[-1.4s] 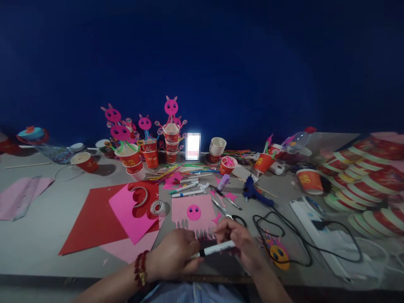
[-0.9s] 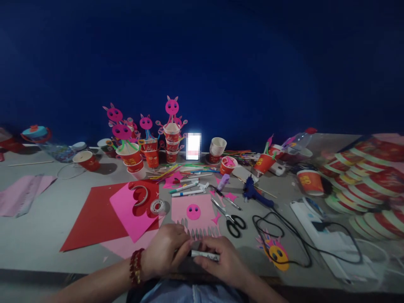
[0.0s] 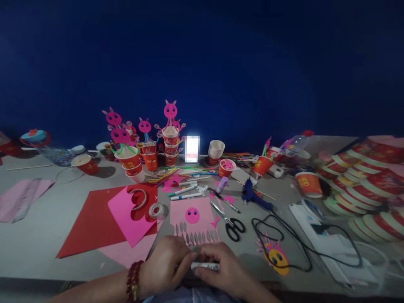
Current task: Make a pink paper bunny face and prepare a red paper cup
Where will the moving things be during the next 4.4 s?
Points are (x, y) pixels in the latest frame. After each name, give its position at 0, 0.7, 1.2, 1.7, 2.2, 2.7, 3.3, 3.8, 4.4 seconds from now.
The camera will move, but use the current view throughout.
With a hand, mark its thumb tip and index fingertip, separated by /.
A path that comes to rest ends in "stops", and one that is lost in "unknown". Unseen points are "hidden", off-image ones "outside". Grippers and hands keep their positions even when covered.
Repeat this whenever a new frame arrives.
white marker with black cap: (203, 266) (200, 266) (199, 256) (201, 249) (186, 211) (190, 188) hidden hidden hidden
white marker with red cap: hidden hidden hidden hidden hidden hidden (172, 175) (212, 240) (252, 228)
left hand: (194, 253)/(187, 267) (192, 253)/(187, 268) (191, 249)/(181, 256) (192, 249)/(181, 249) (174, 207)/(174, 211) (182, 191)/(181, 190) (174, 183)/(175, 184) (191, 242)/(190, 244) (184, 247)/(189, 244)
right hand: (195, 270)/(203, 271) (192, 272)/(200, 271) (192, 258)/(203, 261) (191, 252)/(201, 256) (211, 234)/(210, 230) (221, 235)/(219, 236) (214, 237)/(213, 240) (197, 234)/(199, 244) (237, 219)/(239, 224)

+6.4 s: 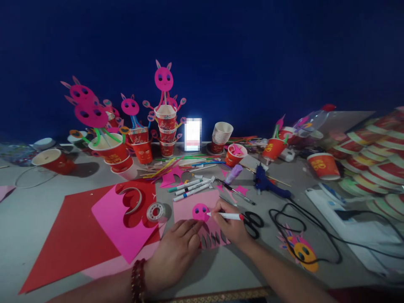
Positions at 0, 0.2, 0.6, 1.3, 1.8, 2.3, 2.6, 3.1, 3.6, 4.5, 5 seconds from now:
white marker with red cap: (227, 216) (225, 217) (225, 216) (223, 212) (220, 215) (217, 216) (217, 216) (217, 216) (215, 216) (234, 208) (254, 211)
right hand: (214, 211)/(217, 218) (213, 211)/(217, 219) (213, 211)/(217, 219) (212, 208)/(213, 208) (209, 213)/(213, 221) (207, 213)/(211, 221) (207, 213)/(211, 222) (206, 213)/(210, 221) (205, 214)/(209, 221) (222, 202)/(221, 203) (239, 206)/(237, 213)

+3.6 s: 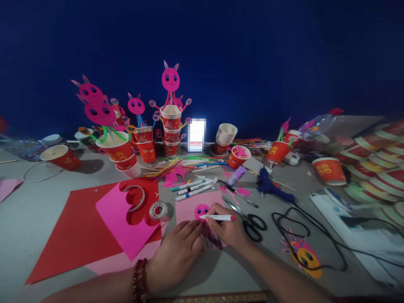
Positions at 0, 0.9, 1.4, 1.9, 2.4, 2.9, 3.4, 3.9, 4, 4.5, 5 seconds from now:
white marker with red cap: (218, 217) (237, 210) (258, 214) (247, 254) (231, 274) (240, 279) (186, 169) hidden hidden hidden hidden
round pink paper bunny face: (202, 213) (202, 213) (202, 213) (202, 213) (202, 213) (202, 213) (202, 213) (202, 213) (203, 215) (203, 214) (185, 192)
left hand: (200, 248)/(202, 241) (201, 244)/(203, 241) (204, 244)/(209, 242) (222, 261)/(219, 264) (225, 277)/(212, 279) (221, 266)/(210, 280) (184, 174)/(183, 176) (204, 229)/(202, 207) (204, 226)/(202, 208) (202, 220)/(202, 205) (185, 197)/(184, 186)
right hand: (207, 215)/(211, 222) (225, 203)/(224, 204) (242, 208)/(240, 215) (233, 252)/(233, 261) (242, 262)/(233, 270) (233, 282)/(230, 283) (250, 231)/(244, 217) (230, 236)/(224, 233) (223, 236)/(218, 232) stops

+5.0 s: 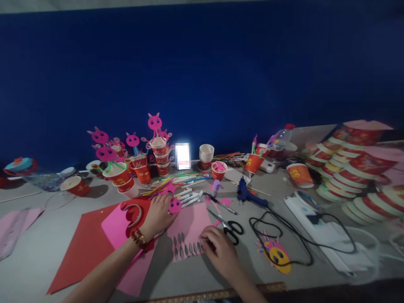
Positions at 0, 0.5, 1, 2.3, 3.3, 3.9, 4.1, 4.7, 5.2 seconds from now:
thin black pen: (229, 208) (229, 208) (229, 208) (223, 220) hidden (237, 262) (230, 256) (209, 241) (208, 241)
left hand: (175, 211)/(173, 201) (174, 213)/(176, 203) (163, 225)/(166, 224) (183, 236)/(188, 217) (197, 207)/(194, 209) (181, 224)/(187, 220) (180, 248)/(188, 239) (184, 285)/(193, 252) (184, 283)/(193, 251)
right hand: (205, 240)/(200, 241) (224, 240)/(218, 240) (223, 238)/(218, 238) (228, 221)/(226, 224) unknown

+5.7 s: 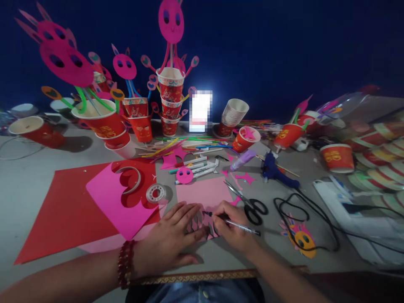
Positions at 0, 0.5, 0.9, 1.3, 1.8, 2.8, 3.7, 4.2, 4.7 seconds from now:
right hand: (216, 214)/(216, 222) (216, 214)/(216, 222) (217, 216)/(216, 224) (217, 219)/(217, 227) (220, 221)/(222, 230) (218, 214)/(217, 221) (218, 214)/(217, 221) (218, 214)/(219, 223) (220, 216)/(222, 226)

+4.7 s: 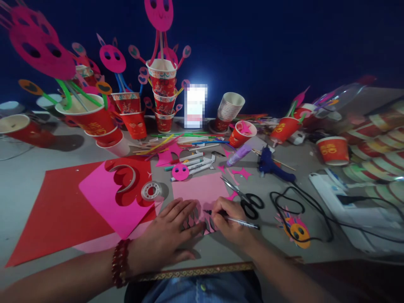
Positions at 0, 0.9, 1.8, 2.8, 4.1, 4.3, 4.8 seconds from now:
thin black pen: (233, 220) (235, 222) (234, 215) (234, 216) (240, 214) (236, 214) (233, 214)
right hand: (216, 211)/(218, 221) (217, 217)/(220, 226) (217, 208)/(219, 215) (218, 210)/(220, 219) (222, 207)/(224, 217) (218, 206)/(220, 214) (216, 206)/(218, 214)

